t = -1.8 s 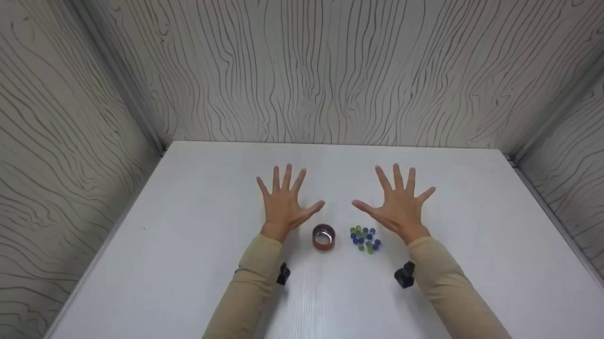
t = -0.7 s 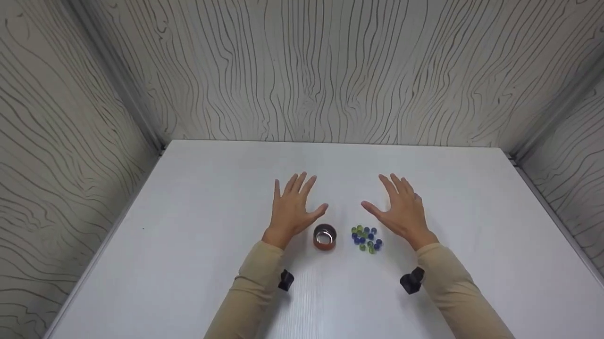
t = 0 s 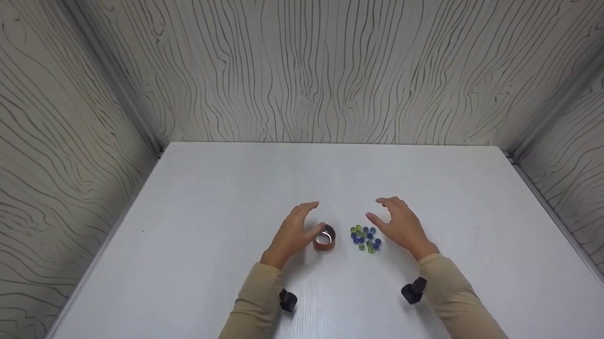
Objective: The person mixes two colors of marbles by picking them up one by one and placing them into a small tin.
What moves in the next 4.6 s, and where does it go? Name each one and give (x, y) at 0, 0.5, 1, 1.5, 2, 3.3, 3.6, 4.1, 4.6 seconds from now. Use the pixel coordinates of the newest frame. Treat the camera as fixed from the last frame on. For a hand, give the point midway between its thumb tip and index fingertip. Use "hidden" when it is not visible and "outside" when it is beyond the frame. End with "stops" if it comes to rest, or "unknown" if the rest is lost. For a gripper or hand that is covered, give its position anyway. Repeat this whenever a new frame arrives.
left hand: (329, 222) (332, 240) (333, 243) (338, 241) (342, 239) stops
right hand: (378, 216) (380, 230) (382, 236) (382, 238) (381, 238) (384, 237) (383, 236) (379, 235) (372, 235)

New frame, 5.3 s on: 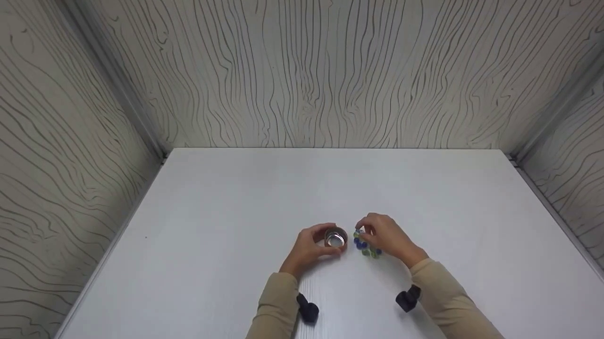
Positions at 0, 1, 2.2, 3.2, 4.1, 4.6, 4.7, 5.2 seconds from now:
blue glass marble: (358, 231) (345, 234) hidden hidden hidden hidden hidden hidden
right hand: (366, 240) (354, 244) (361, 243) (388, 244) (393, 251) stops

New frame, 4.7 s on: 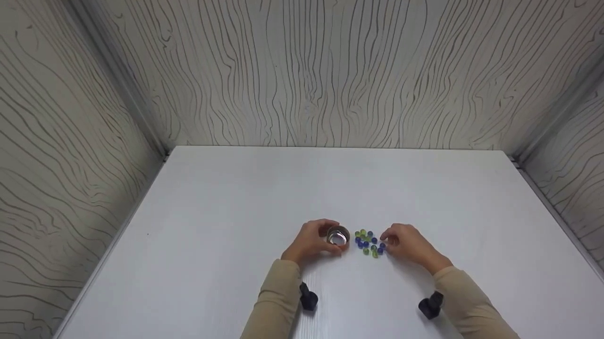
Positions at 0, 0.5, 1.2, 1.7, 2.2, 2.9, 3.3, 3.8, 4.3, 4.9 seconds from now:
blue glass marble: (382, 245) (383, 245) (383, 244) (382, 241) (378, 240) (370, 238) (364, 237) (359, 237) (353, 237) (347, 237)
right hand: (392, 252) (391, 253) (391, 253) (391, 250) (385, 249) (378, 247) (372, 248) (366, 248) (361, 248) (355, 247)

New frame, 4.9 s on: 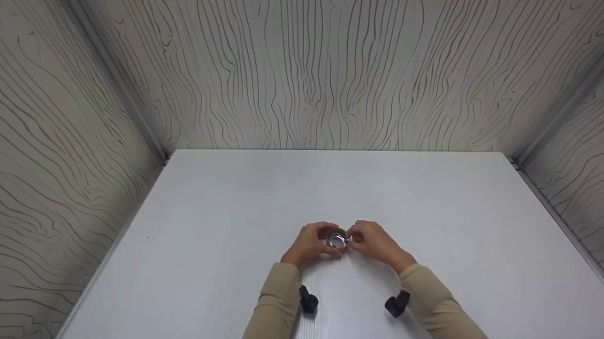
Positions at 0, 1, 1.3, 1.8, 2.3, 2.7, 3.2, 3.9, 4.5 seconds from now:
right hand: (355, 249) (355, 250) (355, 251) (359, 250) (365, 250) (372, 249) (382, 247) (386, 246) (388, 254)

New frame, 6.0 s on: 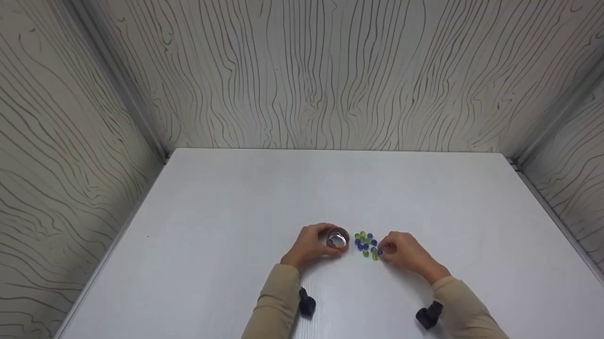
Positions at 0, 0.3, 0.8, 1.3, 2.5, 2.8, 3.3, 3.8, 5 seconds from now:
blue glass marble: (380, 251) (381, 252) (381, 250) (381, 249) (371, 240) (366, 239) (358, 239) (352, 239) (345, 239)
right hand: (387, 261) (388, 262) (389, 261) (388, 259) (378, 251) (373, 250) (366, 248) (359, 248) (352, 249)

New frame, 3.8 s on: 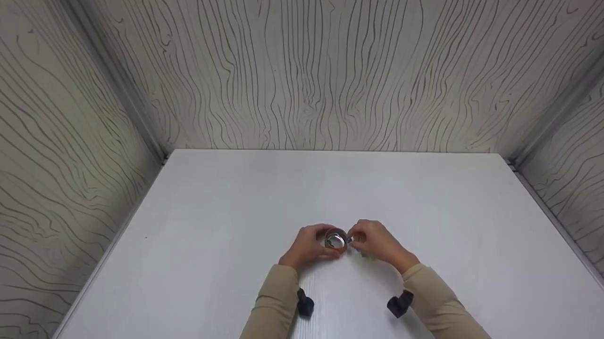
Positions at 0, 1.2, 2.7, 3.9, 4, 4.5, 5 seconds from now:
right hand: (357, 249) (350, 250) (363, 255) (380, 260) (382, 261) (384, 267) (382, 267)

